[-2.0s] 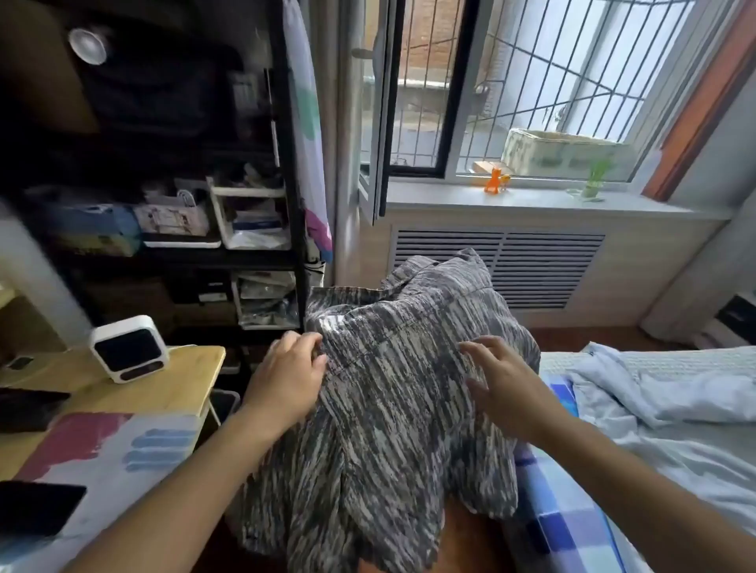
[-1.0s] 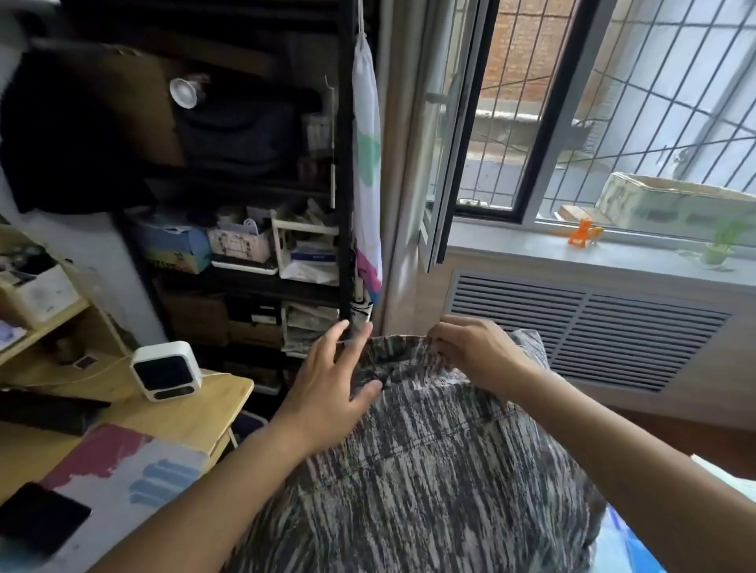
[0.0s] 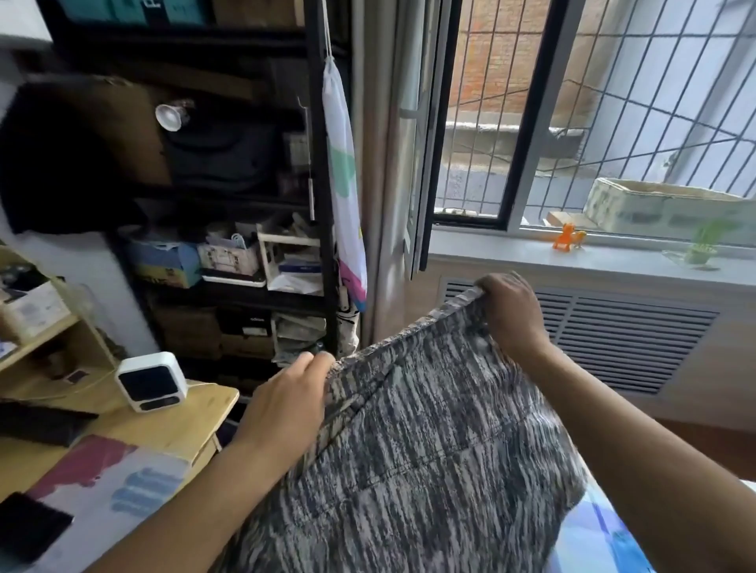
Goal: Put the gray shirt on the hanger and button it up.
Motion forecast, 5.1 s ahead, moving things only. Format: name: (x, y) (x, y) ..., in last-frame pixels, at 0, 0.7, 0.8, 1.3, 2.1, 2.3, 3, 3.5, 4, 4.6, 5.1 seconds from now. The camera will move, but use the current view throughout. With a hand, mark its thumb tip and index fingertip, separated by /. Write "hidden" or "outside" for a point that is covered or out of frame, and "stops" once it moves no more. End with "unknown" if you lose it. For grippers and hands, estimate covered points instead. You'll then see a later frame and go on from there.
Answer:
gray streak-patterned button shirt: (419, 455) (391, 570) outside outside hidden hidden hidden hidden hidden hidden hidden
left hand: (309, 376)/(332, 359) (335, 495)/(342, 511) (335, 527)/(343, 547) outside unknown
right hand: (482, 300)/(478, 287) (545, 424)/(566, 448) (562, 456)/(585, 481) outside unknown

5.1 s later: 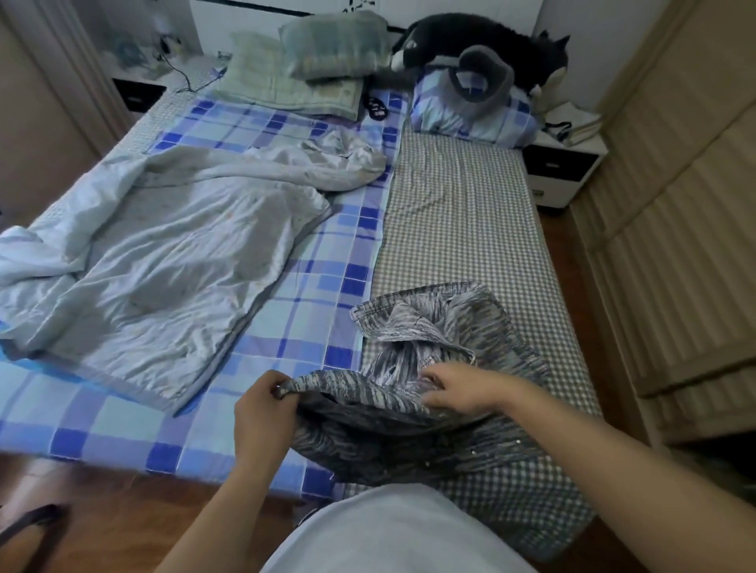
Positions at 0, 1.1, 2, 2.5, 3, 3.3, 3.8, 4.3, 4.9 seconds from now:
gray streak-patterned button shirt: (431, 396) (665, 350) (649, 289) (457, 324) (478, 333) (514, 358) stops
left hand: (288, 399)/(292, 397) (430, 106)/(410, 121) outside (413, 313)/(403, 297) (479, 292)/(477, 297) outside unknown

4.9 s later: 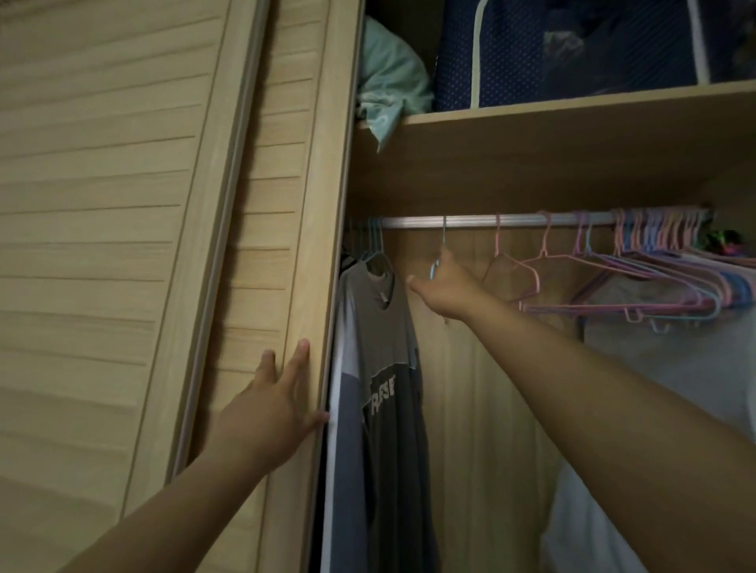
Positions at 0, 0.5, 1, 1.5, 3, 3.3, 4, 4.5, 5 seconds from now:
light blue clothes hanger: (441, 275) (452, 274) (447, 262) (464, 294) hidden hidden hidden hidden hidden
right hand: (405, 276)/(442, 243) (460, 281)/(451, 276) (483, 277)/(474, 247) (528, 354)/(520, 297) unknown

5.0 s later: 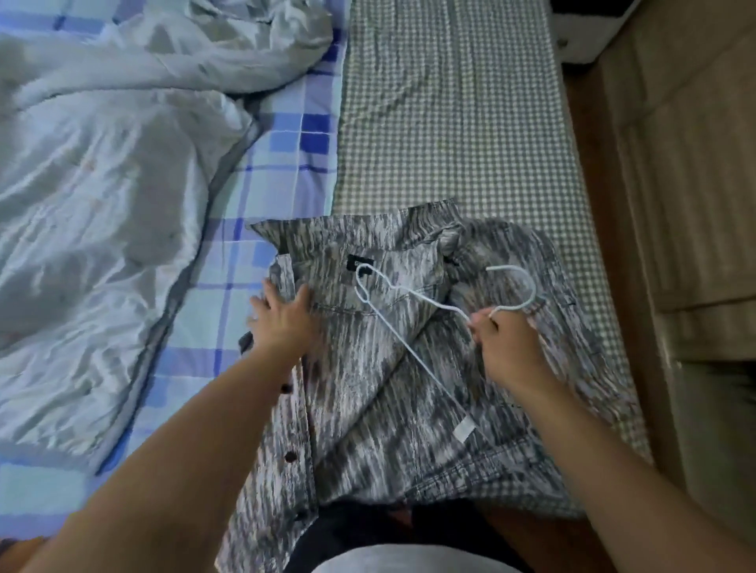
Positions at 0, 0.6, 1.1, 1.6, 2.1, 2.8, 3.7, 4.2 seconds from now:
gray streak-patterned button shirt: (408, 366) (418, 352) (449, 413) (429, 455) (443, 454) (437, 488) (435, 459) (413, 444)
light blue clothes hanger: (451, 343) (487, 315) (444, 388) (462, 389) (469, 400) (415, 459) (387, 465) (431, 339)
left hand: (308, 314)/(303, 286) (254, 307)/(276, 292) (372, 482)/(383, 426) (289, 382)/(276, 325) (290, 467)/(301, 413) (314, 521)/(322, 461) (282, 529)/(284, 481) (269, 393)/(282, 340)
right hand: (476, 312)/(470, 333) (507, 282)/(518, 316) (447, 342)/(439, 365) (476, 344)/(468, 364) (477, 348)/(471, 370) (437, 445)/(419, 438) (504, 398)/(505, 384) outside

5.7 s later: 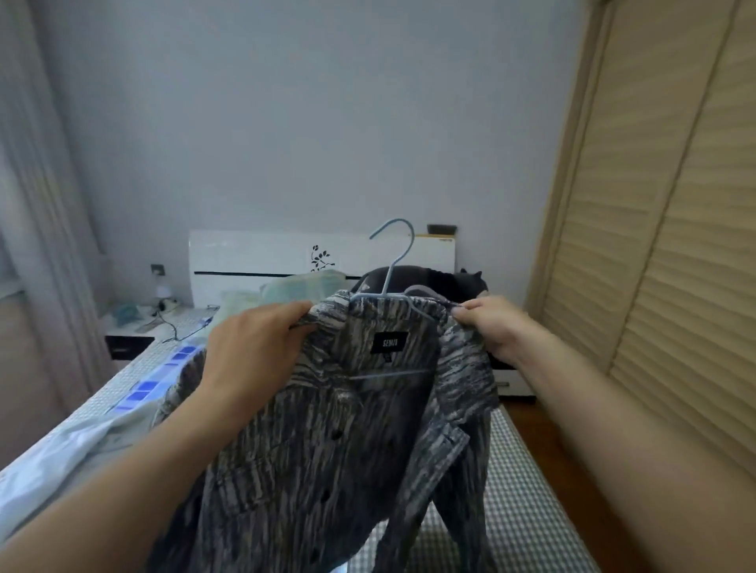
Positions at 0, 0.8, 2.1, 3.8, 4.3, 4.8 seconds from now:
gray streak-patterned button shirt: (348, 437) (344, 455) (470, 476) outside outside outside
light blue clothes hanger: (385, 325) (386, 334) (488, 334) (419, 529) stops
left hand: (310, 321)/(314, 307) (301, 330)/(307, 310) (389, 344)/(341, 363) unknown
right hand: (451, 314)/(447, 323) (451, 332)/(450, 325) (565, 314)/(572, 305) outside unknown

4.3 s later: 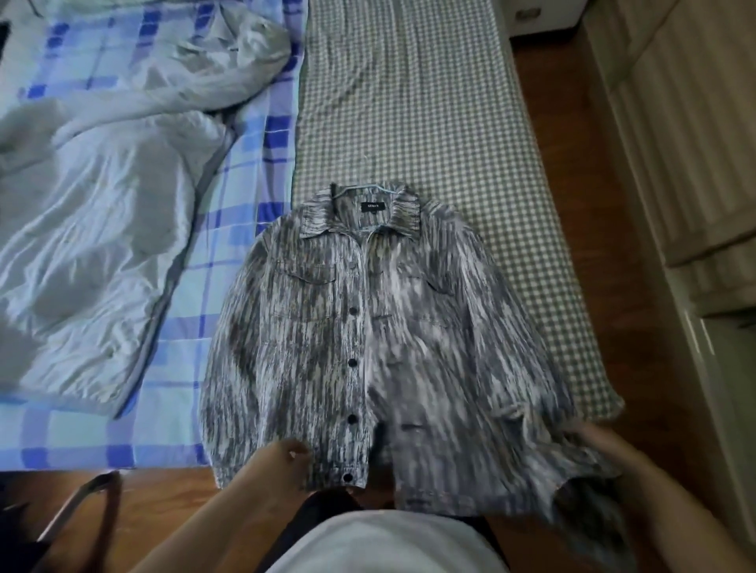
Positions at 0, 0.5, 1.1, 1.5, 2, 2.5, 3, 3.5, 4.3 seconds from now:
gray streak-patterned button shirt: (368, 340) (368, 345) (337, 354) (361, 339) (367, 369) (354, 405) (332, 428) (329, 444) (352, 312)

